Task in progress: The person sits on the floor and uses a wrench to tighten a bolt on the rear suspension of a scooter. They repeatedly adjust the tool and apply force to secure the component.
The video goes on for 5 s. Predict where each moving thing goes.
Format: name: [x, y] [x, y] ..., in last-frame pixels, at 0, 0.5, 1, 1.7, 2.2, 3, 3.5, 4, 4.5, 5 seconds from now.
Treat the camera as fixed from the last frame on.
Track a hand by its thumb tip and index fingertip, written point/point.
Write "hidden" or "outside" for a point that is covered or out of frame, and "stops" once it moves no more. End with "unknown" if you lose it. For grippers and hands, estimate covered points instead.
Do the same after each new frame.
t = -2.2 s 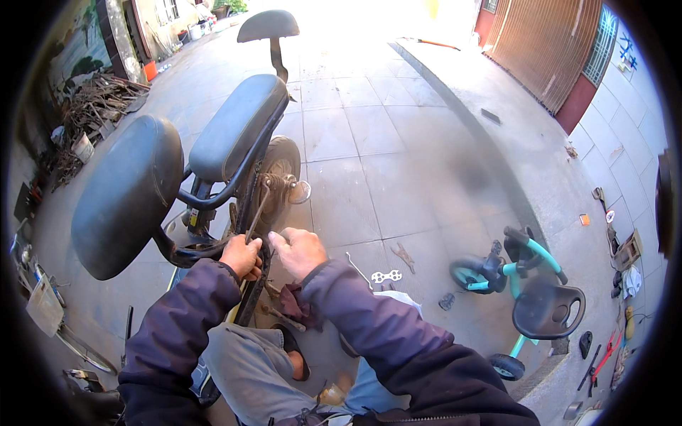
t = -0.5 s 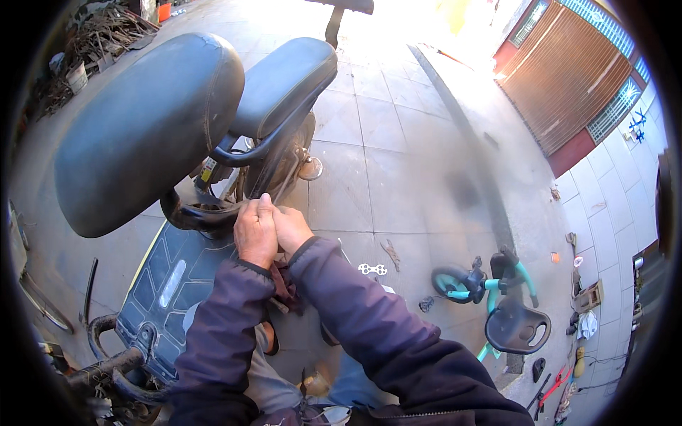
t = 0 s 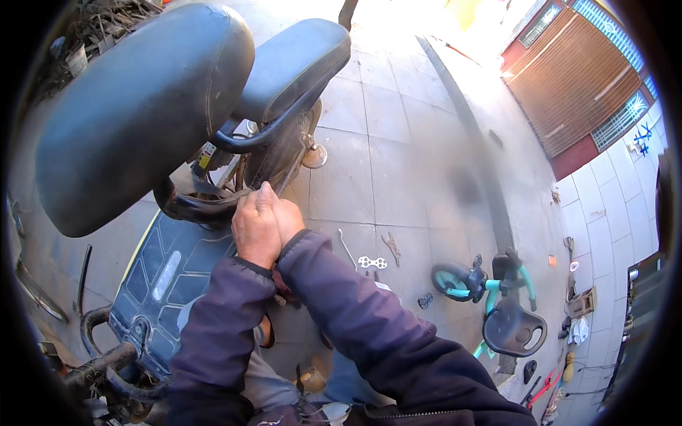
long offset ring wrench: [283, 186] [278, 185] [283, 186] [316, 190] [308, 189] [286, 181] [281, 185] stops
left hand: [263, 185]/[265, 192] [264, 178]/[263, 185] [268, 182]/[268, 189] [299, 186]/[305, 202] [293, 188]/[303, 201] [252, 172]/[276, 181] [266, 178]/[276, 186] [263, 176]/[269, 186] [256, 169]/[264, 185] [263, 176]/[264, 190]
right hand: [264, 180]/[254, 204] [262, 180]/[252, 196] [269, 178]/[254, 200] [303, 188]/[298, 207] [299, 190]/[302, 215] [263, 187]/[263, 204] [258, 193]/[249, 201] [256, 185]/[247, 193] [251, 186]/[244, 196] [249, 193]/[245, 200]

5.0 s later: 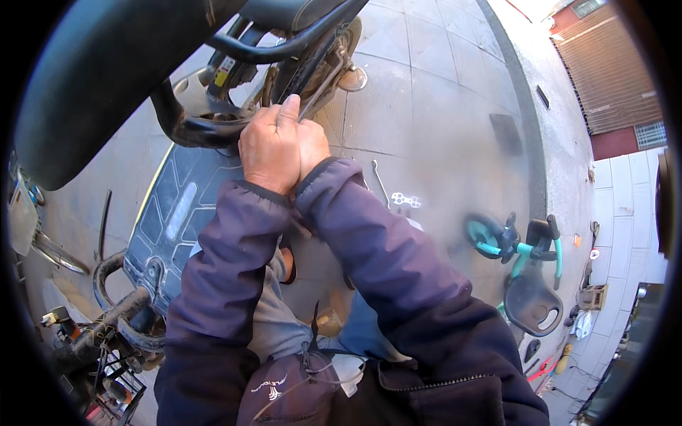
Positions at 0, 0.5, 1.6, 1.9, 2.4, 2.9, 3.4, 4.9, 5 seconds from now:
long offset ring wrench: [307, 109] [364, 102] [364, 98] [366, 93] [365, 93] [362, 91] [355, 80] hidden hidden
left hand: [289, 95]/[290, 114] [310, 110]/[308, 108] [326, 109]/[320, 109] [323, 109]/[317, 110] [326, 112]/[321, 113] [329, 115]/[321, 114] [329, 120]/[322, 115] [338, 124]/[329, 125] [343, 124]/[335, 124]
right hand: [272, 117]/[267, 126] [330, 102]/[328, 112] [363, 110]/[361, 117] [364, 105]/[363, 112] [363, 102]/[362, 110] [364, 100]/[363, 108] [349, 76]/[347, 85] [319, 113]/[320, 122] [329, 114]/[329, 123]

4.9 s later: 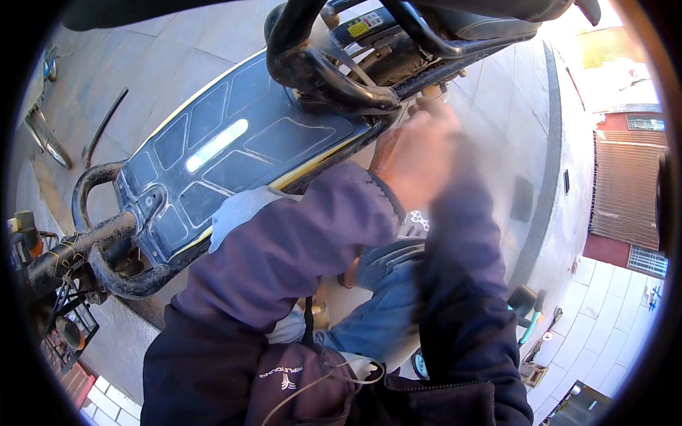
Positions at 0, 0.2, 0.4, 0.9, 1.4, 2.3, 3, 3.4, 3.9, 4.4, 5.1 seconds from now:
long offset ring wrench: hidden hidden hidden [437, 109] [442, 112] [464, 119] [478, 115] [485, 95] [481, 77] [484, 82] [487, 94]
left hand: [450, 143]/[439, 138] [455, 146]/[446, 140] [452, 145]/[444, 138] [451, 146]/[446, 139] [437, 146]/[433, 138] [445, 149]/[440, 140] [448, 152]/[442, 145] [454, 159]/[448, 154] [453, 166]/[446, 159] [455, 172]/[448, 165] [452, 161]/[444, 156]
right hand: [402, 111]/[397, 119] [411, 116]/[406, 124] [413, 114]/[408, 122] [403, 118]/[402, 123] [431, 117]/[425, 119] [470, 133]/[467, 136] [493, 124]/[488, 128] [502, 85]/[497, 91] [500, 57]/[493, 58] [494, 61]/[496, 71] [508, 86]/[511, 96]

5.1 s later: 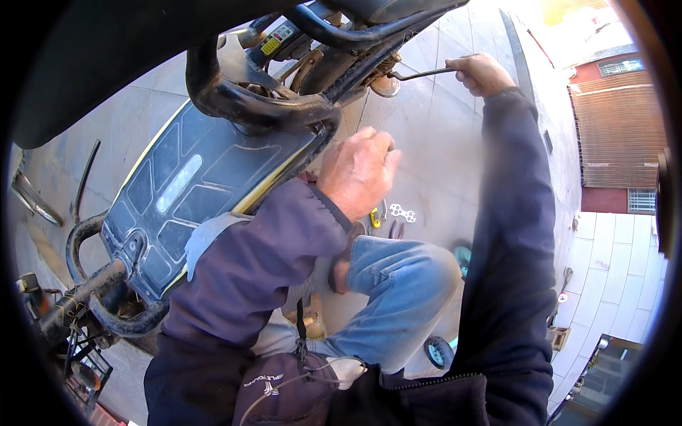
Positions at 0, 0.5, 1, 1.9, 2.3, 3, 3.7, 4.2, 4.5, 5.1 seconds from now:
long offset ring wrench: [428, 73] [441, 104] [407, 166] [431, 159] [383, 164] [362, 121] [406, 137] [397, 111] [387, 117] [397, 117]
left hand: [394, 152]/[386, 149] [392, 154]/[382, 152] [399, 151]/[383, 174] [381, 134]/[365, 139] [300, 91]/[293, 83] [304, 108]/[291, 94] [332, 103]/[320, 70] stops
right hand: [448, 59]/[453, 69] [459, 95]/[464, 102] [425, 197]/[429, 184] [428, 192]/[417, 187] [392, 189]/[390, 183] [369, 150]/[374, 137] [398, 148]/[388, 150] [385, 130]/[385, 132] [383, 134]/[386, 141] [392, 130]/[394, 137]

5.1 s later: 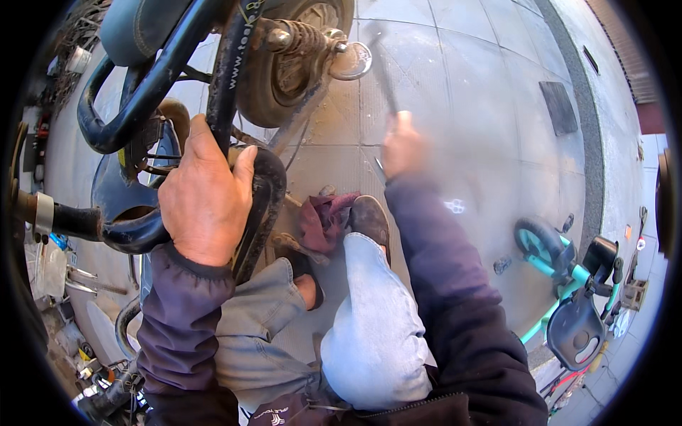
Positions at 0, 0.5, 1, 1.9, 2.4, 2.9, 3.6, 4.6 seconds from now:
long offset ring wrench: [390, 96] [369, 88] [364, 98] [397, 103] [384, 104] [418, 125] [383, 86] [413, 65]
right hand: [389, 116]/[397, 124] [380, 104]/[380, 103] [381, 135]/[381, 117] [389, 125]/[390, 133] [390, 130]/[394, 137] [414, 138]/[400, 150] [390, 92]/[396, 104] [395, 90]/[400, 101]

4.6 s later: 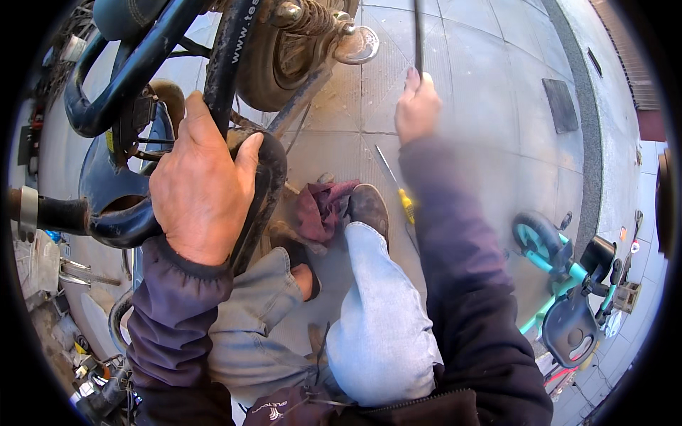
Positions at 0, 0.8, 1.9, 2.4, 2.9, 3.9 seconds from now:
long offset ring wrench: [419, 51] [419, 66] [392, 99] [362, 134] [352, 133] [360, 125]
right hand: [400, 76]/[403, 88] [404, 88]/[404, 103] [393, 117]/[396, 128] [364, 148]/[365, 158] [360, 156]/[363, 154] [366, 154]/[365, 154]

